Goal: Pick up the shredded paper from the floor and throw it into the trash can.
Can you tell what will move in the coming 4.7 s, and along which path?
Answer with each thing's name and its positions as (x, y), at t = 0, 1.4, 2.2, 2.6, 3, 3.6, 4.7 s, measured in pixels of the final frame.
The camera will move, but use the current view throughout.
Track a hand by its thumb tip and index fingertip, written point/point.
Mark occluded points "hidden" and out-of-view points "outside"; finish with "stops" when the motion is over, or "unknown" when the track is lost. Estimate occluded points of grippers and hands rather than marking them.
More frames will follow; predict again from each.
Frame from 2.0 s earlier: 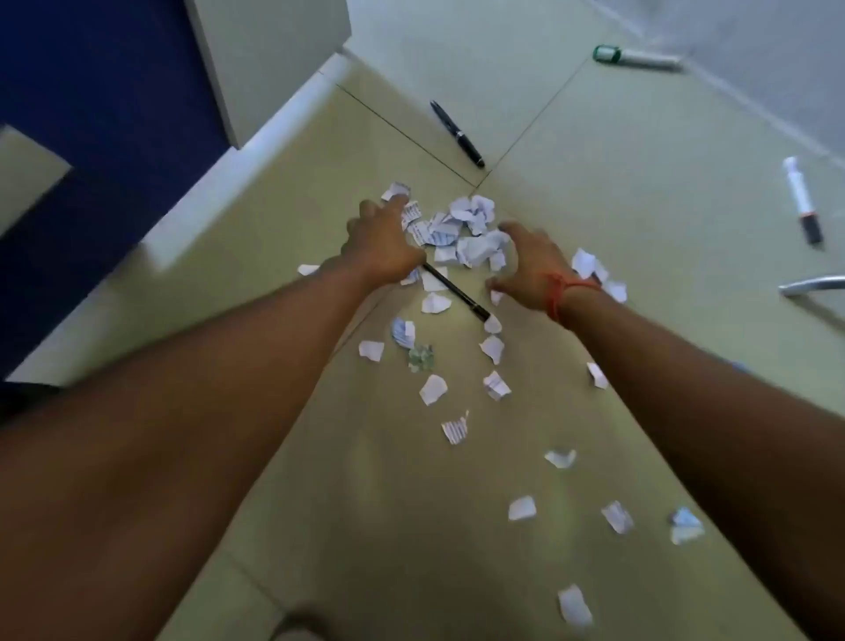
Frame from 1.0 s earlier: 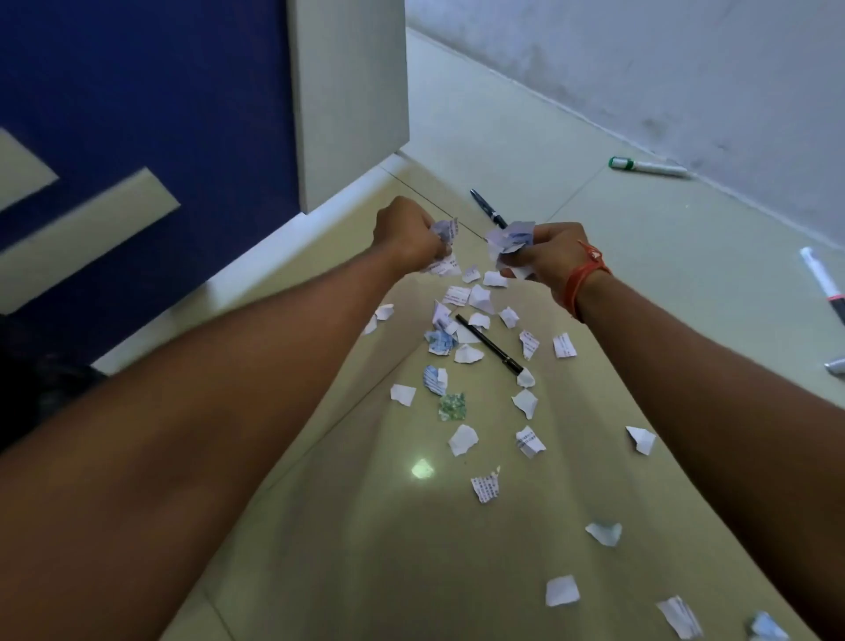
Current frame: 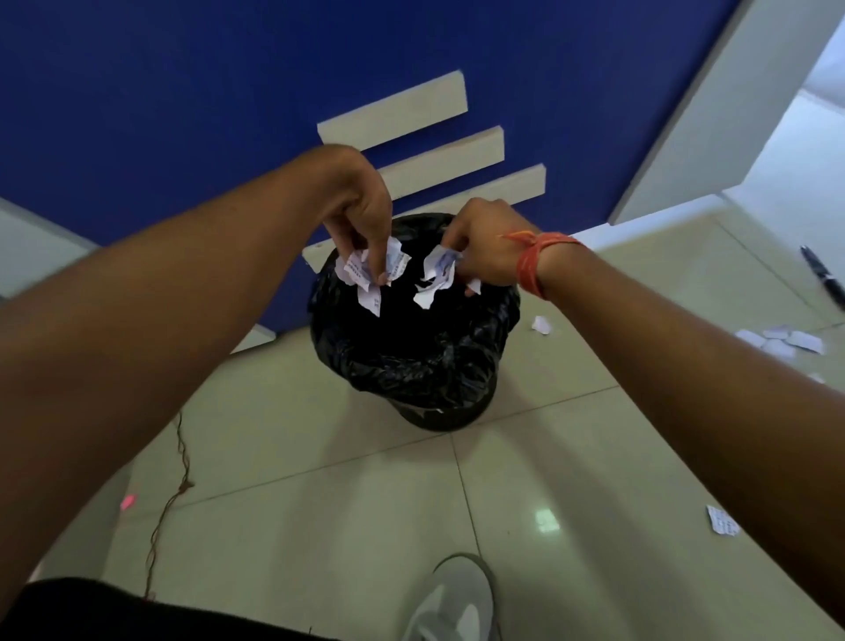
torn white paper scraps: (396, 271) (733, 394) (733, 394) (760, 406) (750, 433) (739, 467) (536, 217)
slim black pen: hidden (765, 386) outside stops
left hand: (376, 276)/(371, 278) (699, 395)/(714, 353) (675, 326)/(639, 295) (754, 385)/(736, 334) (738, 451)/(773, 392) (721, 524)/(749, 431) (529, 238)/(509, 217)
right hand: (461, 272)/(449, 274) (779, 408)/(796, 410) outside outside (815, 420)/(785, 405) (754, 492)/(777, 425) (586, 226)/(596, 219)

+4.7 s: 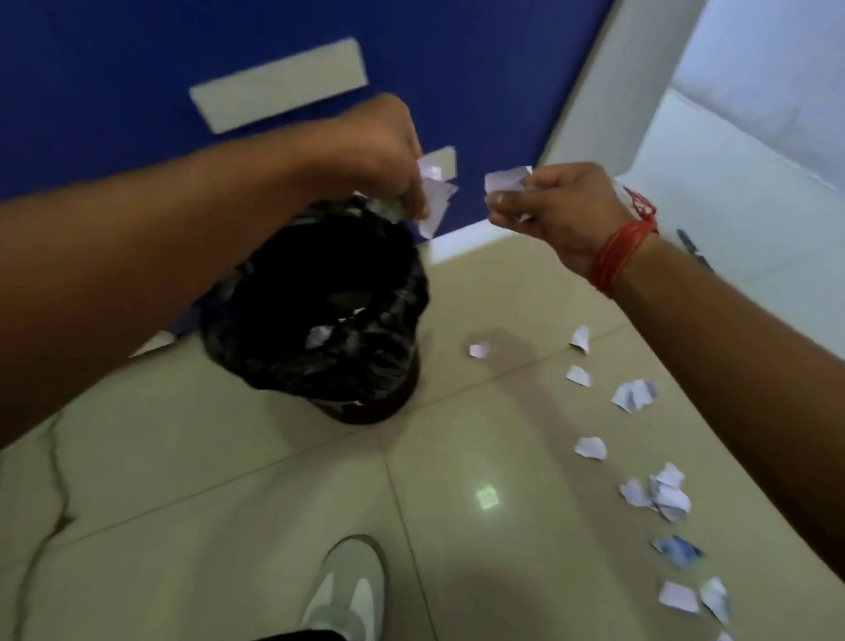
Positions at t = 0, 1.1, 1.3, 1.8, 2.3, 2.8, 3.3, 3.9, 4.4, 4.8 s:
torn white paper scraps: (436, 192) (663, 495) (663, 495) (653, 481) (660, 522) (669, 523) (679, 546) (657, 503) (680, 443) (694, 474)
left hand: (435, 216)/(414, 195) (529, 342)/(507, 306) (538, 363)/(519, 335) (627, 480)/(629, 410) (644, 511)/(669, 447) (643, 521)/(683, 461) (647, 529)/(673, 512) (639, 493)/(644, 495) (633, 429)/(640, 426) (629, 425)/(637, 425)
right hand: (490, 205)/(500, 197) (624, 355)/(623, 332) (582, 361)/(573, 346) (750, 485)/(732, 467) (814, 509)/(804, 506) (699, 556)/(702, 522) (682, 583)/(725, 530) (677, 526)/(670, 513) (676, 466)/(685, 421) (687, 503)/(691, 465)

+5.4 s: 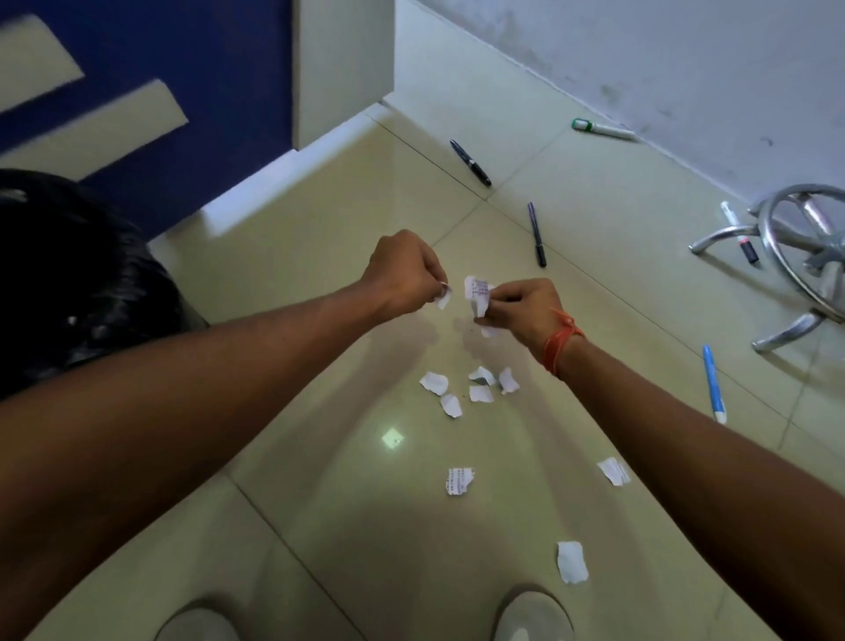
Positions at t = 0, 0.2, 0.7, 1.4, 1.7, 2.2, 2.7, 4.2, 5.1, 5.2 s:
torn white paper scraps: (473, 295) (404, 221) outside (472, 391) (490, 384) (474, 405) (470, 398) (435, 505) (608, 472) (611, 487)
left hand: (442, 291)/(443, 283) (352, 195)/(351, 181) outside (373, 282)/(381, 262) (471, 428)/(473, 376) (451, 395)/(461, 393) (444, 386)/(445, 397) (118, 136)/(122, 124) (508, 487)/(526, 490) (538, 516)/(560, 516)
right hand: (479, 315)/(482, 313) (405, 253)/(403, 237) (18, 237)/(8, 246) (439, 307)/(436, 294) (498, 413)/(500, 379) (480, 397)/(472, 390) (474, 403)/(472, 401) (275, 235)/(275, 219) (611, 474)/(600, 460) (617, 507)/(605, 484)

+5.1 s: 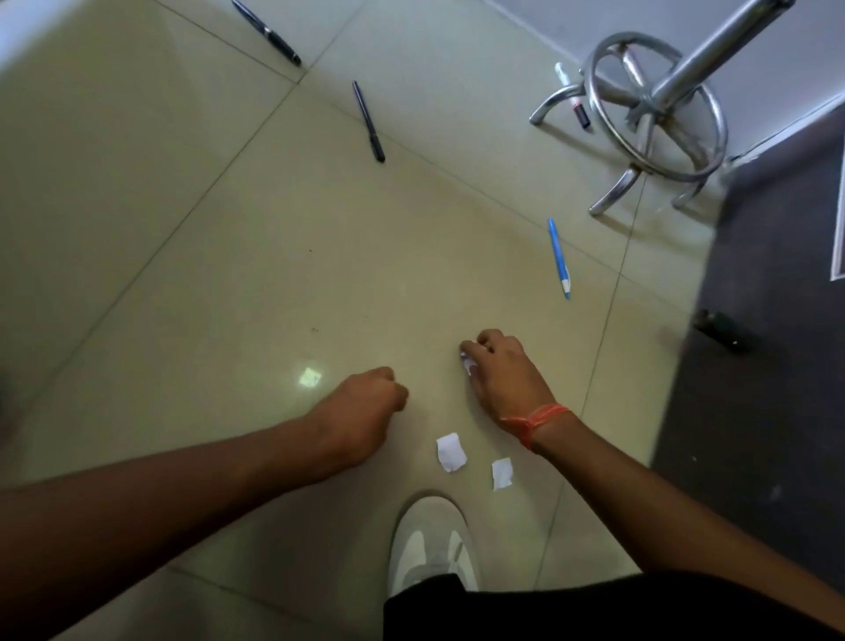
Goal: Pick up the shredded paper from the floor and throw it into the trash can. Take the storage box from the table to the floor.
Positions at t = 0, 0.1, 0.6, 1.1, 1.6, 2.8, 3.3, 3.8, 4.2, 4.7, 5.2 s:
torn white paper scraps: (469, 363) (475, 376) (508, 461) (481, 429) (35, 109) outside stops
left hand: (377, 407)/(398, 403) (410, 425)/(434, 417) (449, 455)/(457, 452) (426, 399)/(435, 395) outside unknown
right hand: (476, 363)/(467, 353) (485, 392)/(474, 373) (507, 511)/(492, 456) (486, 432)/(480, 428) outside unknown

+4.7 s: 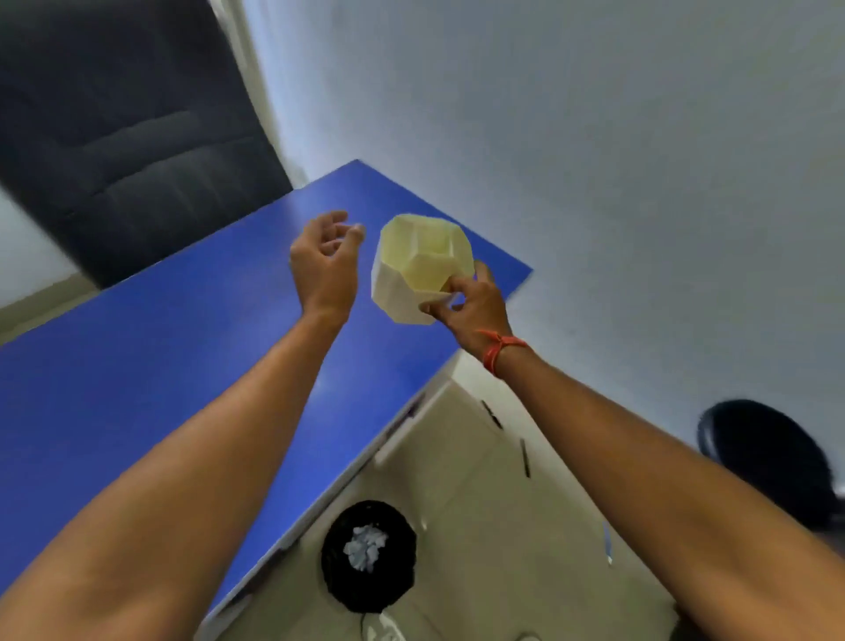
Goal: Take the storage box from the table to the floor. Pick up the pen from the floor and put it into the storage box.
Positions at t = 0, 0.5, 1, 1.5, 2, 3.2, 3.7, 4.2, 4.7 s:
cream faceted storage box: (421, 268) (656, 341) (602, 428) (558, 441) stops
thick black pen with silver trim: (491, 414) (491, 414) (491, 414) (491, 414) (491, 414) (549, 416) (561, 428) stops
slim black pen: (526, 457) (526, 457) (526, 457) (526, 457) (526, 457) (572, 456) (565, 454) stops
white marker with black cap: (628, 449) (628, 449) (628, 449) (628, 449) (628, 449) (628, 449) (628, 449) (613, 437) (598, 426)
left hand: (357, 227)/(348, 220) (636, 307)/(625, 295) (581, 407)/(576, 400) (544, 409)/(543, 404) (505, 422)/(515, 412) (548, 411)/(547, 405) (562, 428)/(564, 416) (554, 397)/(555, 388) (546, 395)/(555, 383)
right hand: (423, 309)/(443, 305) (664, 375)/(679, 380) (602, 446)/(610, 450) (557, 459)/(563, 461) (526, 464)/(532, 463) (578, 459)/(579, 461) (573, 448)/(575, 451) (613, 440)/(617, 436) (601, 429)/(598, 425)

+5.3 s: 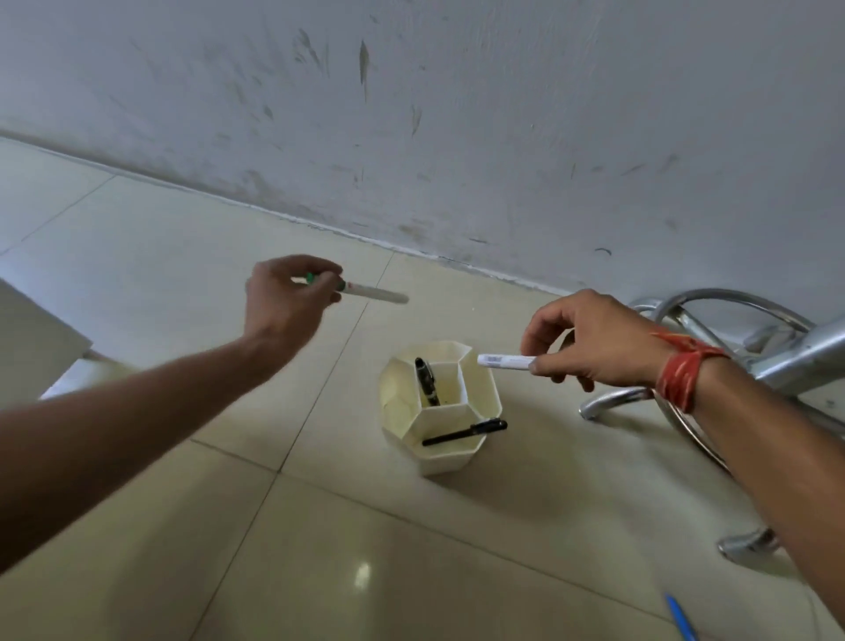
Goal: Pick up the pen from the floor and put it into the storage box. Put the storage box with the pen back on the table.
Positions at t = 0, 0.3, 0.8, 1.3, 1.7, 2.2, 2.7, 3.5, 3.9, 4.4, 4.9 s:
cream faceted storage box: (440, 406) (440, 406) (440, 406) (440, 406) (440, 406) (440, 406) (440, 406) (418, 380) (446, 270) hidden hidden
white marker with green cap: (357, 289) (344, 354) (385, 411) (391, 425) stops
white marker with black cap: (518, 362) (494, 400) (499, 406) stops
blue pen: (681, 619) (681, 619) (681, 619) (665, 630) (513, 337) (440, 361) (376, 402) stops
left hand: (329, 275)/(340, 267) (318, 332)/(328, 325) (385, 389)/(394, 359) (379, 352)/(380, 342) (374, 343)/(373, 335) (357, 343)/(357, 339) (366, 336)/(362, 327) (362, 306)/(356, 288) (308, 119)/(282, 109) unknown
right hand: (538, 365)/(528, 358) (508, 396)/(503, 397) (567, 429)/(577, 409) outside (537, 351)/(524, 353) (449, 338)/(460, 343) (537, 440)/(546, 432) (422, 430)/(431, 402) (445, 333)/(465, 308) unknown

